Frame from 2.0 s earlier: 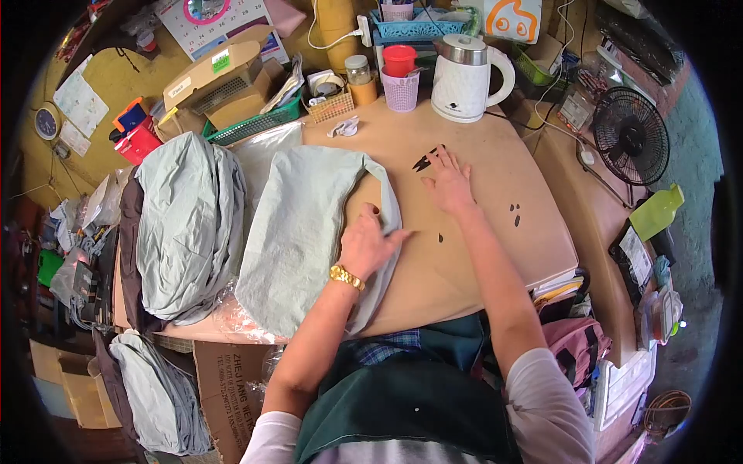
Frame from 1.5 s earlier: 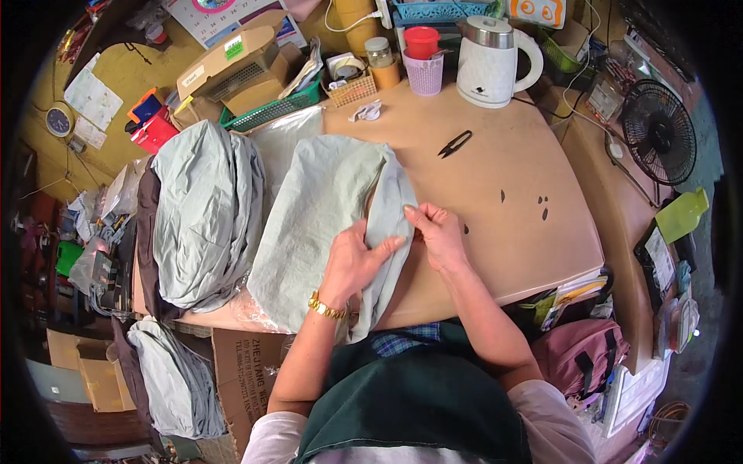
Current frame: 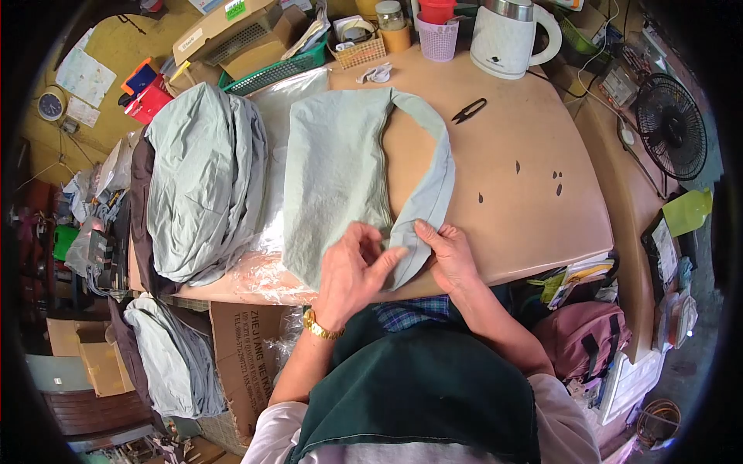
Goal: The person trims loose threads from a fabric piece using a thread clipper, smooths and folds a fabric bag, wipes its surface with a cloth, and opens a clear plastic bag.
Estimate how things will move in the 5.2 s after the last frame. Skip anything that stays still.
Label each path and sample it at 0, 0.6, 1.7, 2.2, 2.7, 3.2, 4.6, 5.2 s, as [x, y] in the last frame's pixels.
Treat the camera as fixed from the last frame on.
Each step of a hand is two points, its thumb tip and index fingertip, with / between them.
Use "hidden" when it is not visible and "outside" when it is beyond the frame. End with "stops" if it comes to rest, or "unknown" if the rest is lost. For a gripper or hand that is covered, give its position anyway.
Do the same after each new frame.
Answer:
pale green fabric shoulder bag: [339, 180] [335, 184] [336, 205] [373, 227] [421, 202] [421, 220] stops
left hand: [393, 245]/[377, 250] [394, 234]/[383, 236] [424, 225]/[393, 215] [387, 168]/[397, 162] [344, 242]/[345, 212] [333, 266]/[332, 261] [316, 166]/[342, 160] [311, 182]/[328, 169]
right hand: [416, 227]/[408, 223] [406, 231]/[402, 224] [406, 244]/[413, 249] [486, 198]/[485, 178] [493, 262]/[496, 242] [536, 245]/[536, 243] [520, 137]/[480, 142] [540, 151]/[504, 135]

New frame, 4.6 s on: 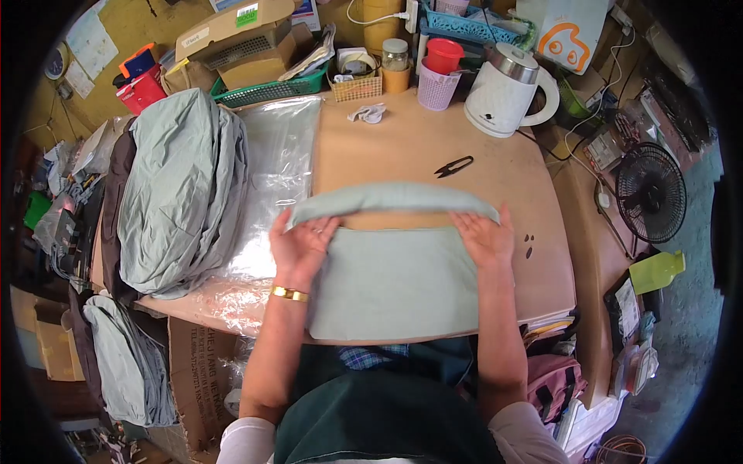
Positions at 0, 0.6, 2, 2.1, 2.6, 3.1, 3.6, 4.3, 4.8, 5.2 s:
pale green fabric shoulder bag: [395, 269] [391, 273] [370, 262] [372, 274] [375, 292] [373, 290] [372, 290] [367, 293] [367, 293] [379, 293]
black thread clipper: [454, 167] [454, 167] [410, 132] [407, 130] [415, 132] stops
small white wiping cloth: [368, 114] [368, 114] [365, 98] [382, 101] [421, 267] [370, 253] [378, 255] [384, 256] [380, 256] [402, 260]
left hand: [296, 205]/[322, 202] [287, 218]/[306, 207] [391, 296]/[387, 252] [389, 306]/[387, 263] [401, 323]/[392, 281] [401, 319]/[392, 278] [398, 319]/[389, 276] [290, 325]/[286, 321] [160, 455]/[138, 442] [393, 312]/[395, 287]
right hand: [499, 201]/[459, 199] [516, 216]/[484, 196] [371, 91]/[376, 88] [383, 95]/[387, 97] [434, 278]/[427, 268] [383, 264]/[377, 259] [393, 267]/[387, 262] [396, 271]/[393, 267] [389, 268]/[387, 265] [408, 265]/[406, 264]

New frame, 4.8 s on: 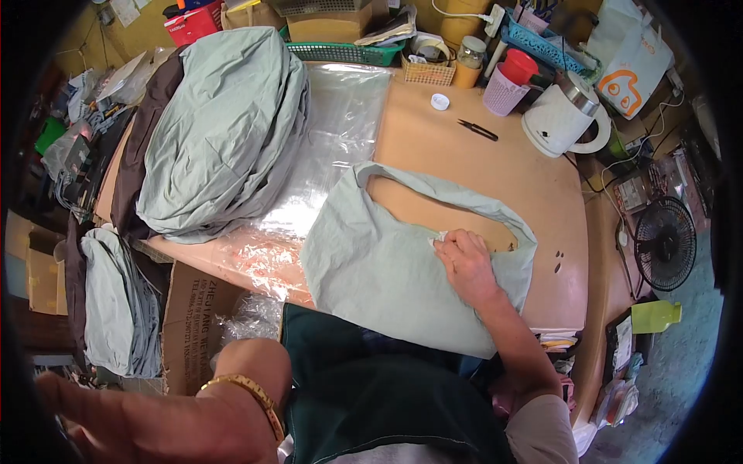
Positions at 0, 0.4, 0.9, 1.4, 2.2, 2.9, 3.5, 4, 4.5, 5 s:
pale green fabric shoulder bag: [409, 273] [424, 276] [419, 280] [417, 280] [419, 281] [419, 276] [420, 274] [428, 284] [423, 289] [415, 272]
small white wiping cloth: [439, 239] [456, 248] [449, 249] [430, 245] [444, 251] [441, 244] [432, 240] [474, 230] [419, 249] [406, 184]
left hand: outside/[192, 460] [439, 297]/[448, 272] [438, 300]/[448, 267] [438, 299]/[445, 267] [437, 297]/[444, 265] [440, 291]/[441, 260] [438, 292]/[439, 260] [421, 287]/[430, 256] [417, 292]/[426, 264] [390, 217]/[387, 200]
right hand: [443, 252]/[441, 249] [460, 254]/[457, 252] [457, 264]/[453, 256] [442, 256]/[441, 251] [452, 261]/[450, 254] [448, 258]/[450, 250] [440, 253]/[440, 245] [477, 237]/[477, 232] [431, 246]/[426, 247] [419, 187]/[414, 183]

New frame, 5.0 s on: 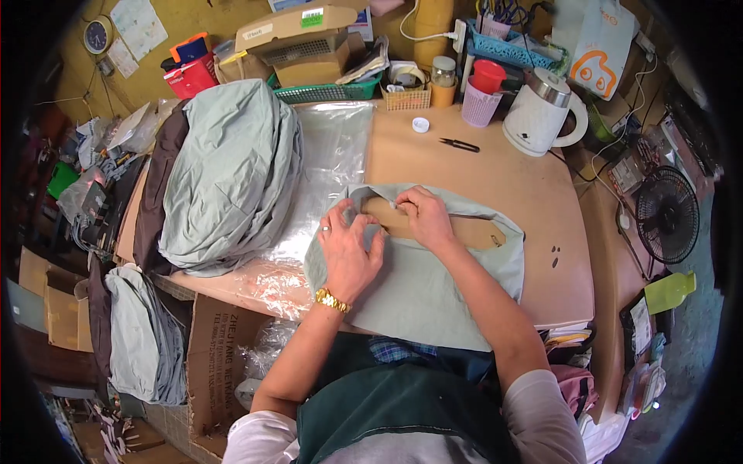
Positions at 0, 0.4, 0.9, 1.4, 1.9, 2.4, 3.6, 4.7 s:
pale green fabric shoulder bag: [412, 284] [409, 280] [437, 306] [439, 307] [399, 294] [382, 281] [425, 270] [450, 261]
small white wiping cloth: [396, 205] [388, 199] [416, 208] [386, 251] [475, 182] [426, 146] stops
left hand: [379, 236]/[373, 221] [366, 208]/[357, 206] [390, 274]/[392, 234] [388, 272]/[382, 232] [333, 243]/[337, 201] [441, 275]/[436, 237] [382, 201]/[386, 199] [261, 252]/[254, 251]
right hand: [404, 207]/[399, 204] [395, 202]/[394, 198] [416, 207]/[415, 204] [395, 245]/[396, 245] [478, 183]/[478, 178] [429, 287]/[435, 254] [460, 226]/[470, 208] [279, 258]/[275, 233]

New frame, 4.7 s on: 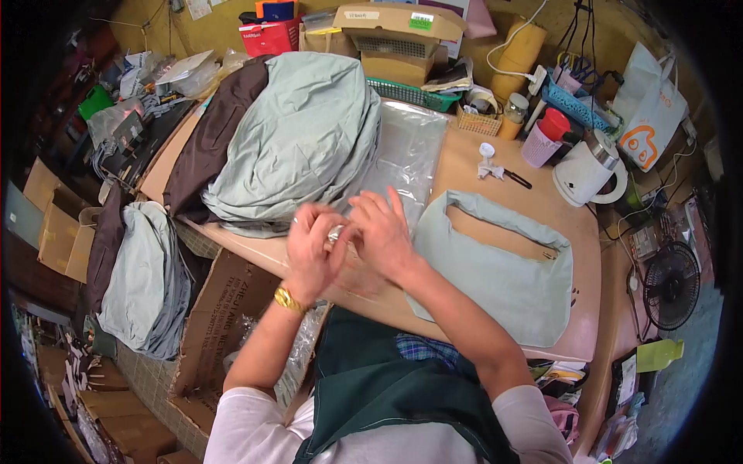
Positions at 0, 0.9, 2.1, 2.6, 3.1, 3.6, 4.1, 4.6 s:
clear plastic bag: [389, 191] [384, 199] [381, 202] [370, 214] [275, 274] [257, 313] [359, 315] [304, 351]
left hand: [347, 225]/[341, 221] [347, 229]/[343, 204] [328, 263]/[333, 236] [304, 272]/[300, 250] [150, 361]/[156, 348] [356, 329]/[361, 322] [449, 367]/[471, 322] [341, 377]/[340, 373]
right hand: [349, 236]/[355, 211] [360, 281]/[346, 269] [329, 228]/[349, 193] [308, 267]/[307, 231] [309, 251]/[311, 226] [378, 296]/[356, 311] [473, 310]/[471, 312] [478, 442]/[481, 444]

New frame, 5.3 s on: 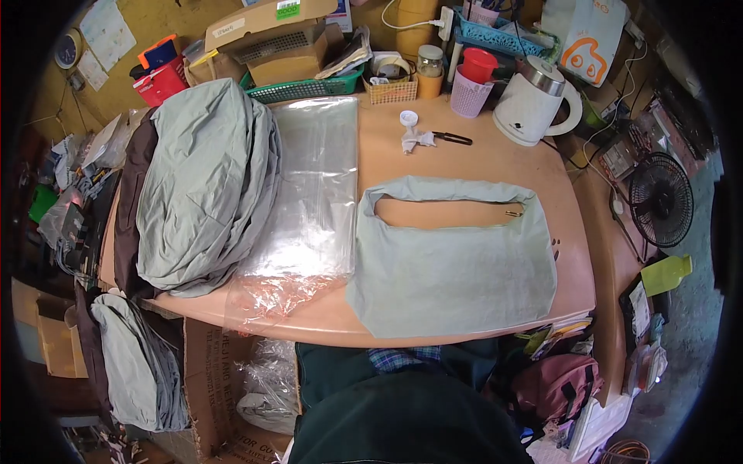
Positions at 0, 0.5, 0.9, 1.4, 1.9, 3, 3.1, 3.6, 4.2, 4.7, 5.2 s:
clear plastic bag: [273, 426] [266, 447] [314, 371] [390, 390] [392, 361] [385, 314] [382, 320] [386, 319] [401, 317] [410, 319] [398, 339]
left hand: [308, 445]/[314, 445] [291, 444]/[293, 448] [363, 374]/[360, 363] [381, 414]/[369, 394] [415, 313]/[412, 294] [313, 253]/[293, 219] [310, 256]/[299, 225] [305, 252]/[307, 244] [313, 260]/[302, 234] [336, 265]/[341, 277] [377, 287]/[374, 262]
right hand: [475, 412]/[476, 411] [474, 414]/[474, 411] [477, 420]/[476, 415] [443, 361]/[422, 349] [456, 291]/[466, 213] [512, 262]/[522, 255] [513, 264]/[524, 259] [533, 264]/[536, 267] [556, 254]/[549, 258] [544, 260]/[552, 264] [410, 295]/[416, 288]

